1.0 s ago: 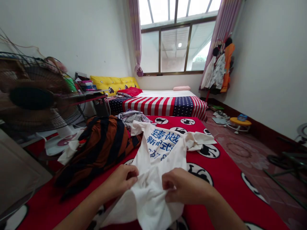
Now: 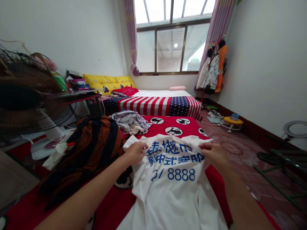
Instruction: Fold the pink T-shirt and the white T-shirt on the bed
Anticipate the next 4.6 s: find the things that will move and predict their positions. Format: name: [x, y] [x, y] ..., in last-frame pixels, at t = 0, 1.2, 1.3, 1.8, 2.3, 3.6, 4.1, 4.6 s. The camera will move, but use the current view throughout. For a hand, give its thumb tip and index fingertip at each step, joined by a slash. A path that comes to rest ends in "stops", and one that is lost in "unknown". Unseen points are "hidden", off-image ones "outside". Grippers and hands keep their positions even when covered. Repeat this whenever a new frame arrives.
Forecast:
white T-shirt with blue print: [174, 179] [174, 187] [174, 189] [175, 194] [166, 170] [161, 183] [159, 192] [165, 186]
left hand: [141, 154]/[148, 150] [132, 150]/[134, 149] [137, 167]/[141, 168] [116, 171]/[124, 167] unknown
right hand: [202, 152]/[196, 150] [201, 142]/[203, 139] [192, 147]/[195, 138] [189, 160]/[194, 164] [193, 136]/[210, 123] outside outside outside

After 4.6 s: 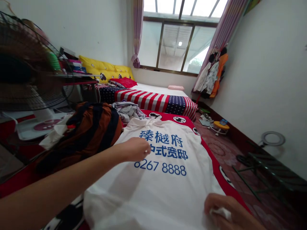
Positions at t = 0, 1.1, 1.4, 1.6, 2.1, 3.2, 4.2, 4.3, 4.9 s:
white T-shirt with blue print: [161, 174] [160, 165] [162, 167] [162, 168] [164, 168] [164, 170] [159, 164] [159, 164] [162, 164]
left hand: [146, 153]/[151, 156] [163, 140]/[161, 131] [161, 141]/[160, 131] [161, 142]/[160, 131] [166, 144]/[166, 138] [168, 147]/[167, 139] [133, 124]/[131, 116] [136, 126]/[138, 120] [151, 130]/[148, 131]
right hand: [215, 213]/[207, 211] [178, 134]/[177, 132] [173, 152]/[173, 144] [180, 141]/[180, 140] [197, 140]/[198, 137] unknown

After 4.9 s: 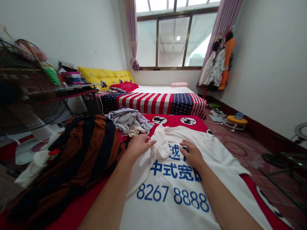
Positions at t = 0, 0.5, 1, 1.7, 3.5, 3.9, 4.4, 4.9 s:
white T-shirt with blue print: [173, 187] [171, 187] [171, 186] [170, 185] outside [173, 196] [173, 191] [178, 190]
left hand: [154, 142]/[151, 142] [135, 125]/[134, 125] [111, 127]/[106, 120] [158, 150]/[159, 143] [128, 209]/[133, 200] [153, 140]/[151, 135] [149, 130]/[148, 131] [174, 147]/[174, 140]
right hand: [181, 148]/[179, 145] [181, 148]/[179, 145] [181, 148]/[179, 145] [181, 147]/[179, 144] outside [198, 146]/[197, 142] [203, 138]/[204, 140] [186, 142]/[186, 134]

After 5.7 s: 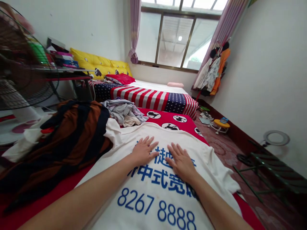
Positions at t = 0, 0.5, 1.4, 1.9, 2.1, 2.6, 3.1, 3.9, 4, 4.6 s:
white T-shirt with blue print: [161, 190] [158, 192] [159, 195] [159, 199] [158, 198] [158, 195] stops
left hand: [158, 149]/[157, 140] [145, 148]/[146, 140] [121, 127]/[135, 128] [128, 129]/[147, 130] [133, 131]/[152, 134] [114, 126]/[134, 128] [136, 140]/[138, 137] [128, 135]/[131, 132] stops
right hand: [168, 153]/[170, 142] [167, 153]/[166, 146] [210, 147]/[192, 143] [204, 143]/[181, 143] [192, 142]/[172, 149] [207, 146]/[194, 152] [179, 150]/[175, 147] [209, 148]/[200, 146] [209, 148]/[199, 146] [207, 148]/[198, 147]

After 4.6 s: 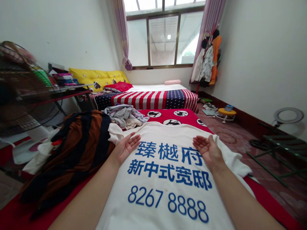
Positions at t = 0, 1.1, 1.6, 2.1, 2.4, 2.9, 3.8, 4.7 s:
left hand: [132, 136]/[134, 133] [132, 135]/[135, 133] [132, 136]/[135, 133] [128, 135]/[130, 131] [129, 135]/[131, 131] [131, 136]/[133, 132] [133, 137]/[135, 134] [124, 127]/[122, 128]
right hand: [209, 136]/[200, 136] [208, 135]/[198, 137] [207, 134]/[196, 137] [205, 135]/[195, 138] [204, 136]/[194, 138] [201, 134]/[193, 140] [197, 136]/[190, 141] [195, 136]/[190, 141]

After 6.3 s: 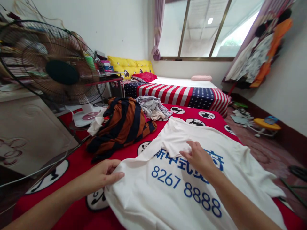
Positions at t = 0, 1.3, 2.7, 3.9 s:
white T-shirt with blue print: [187, 179] [202, 176] [195, 162] [202, 184]
right hand: [181, 150]/[186, 143] [197, 135]/[198, 133] [174, 117]/[175, 118] [191, 149]/[188, 144]

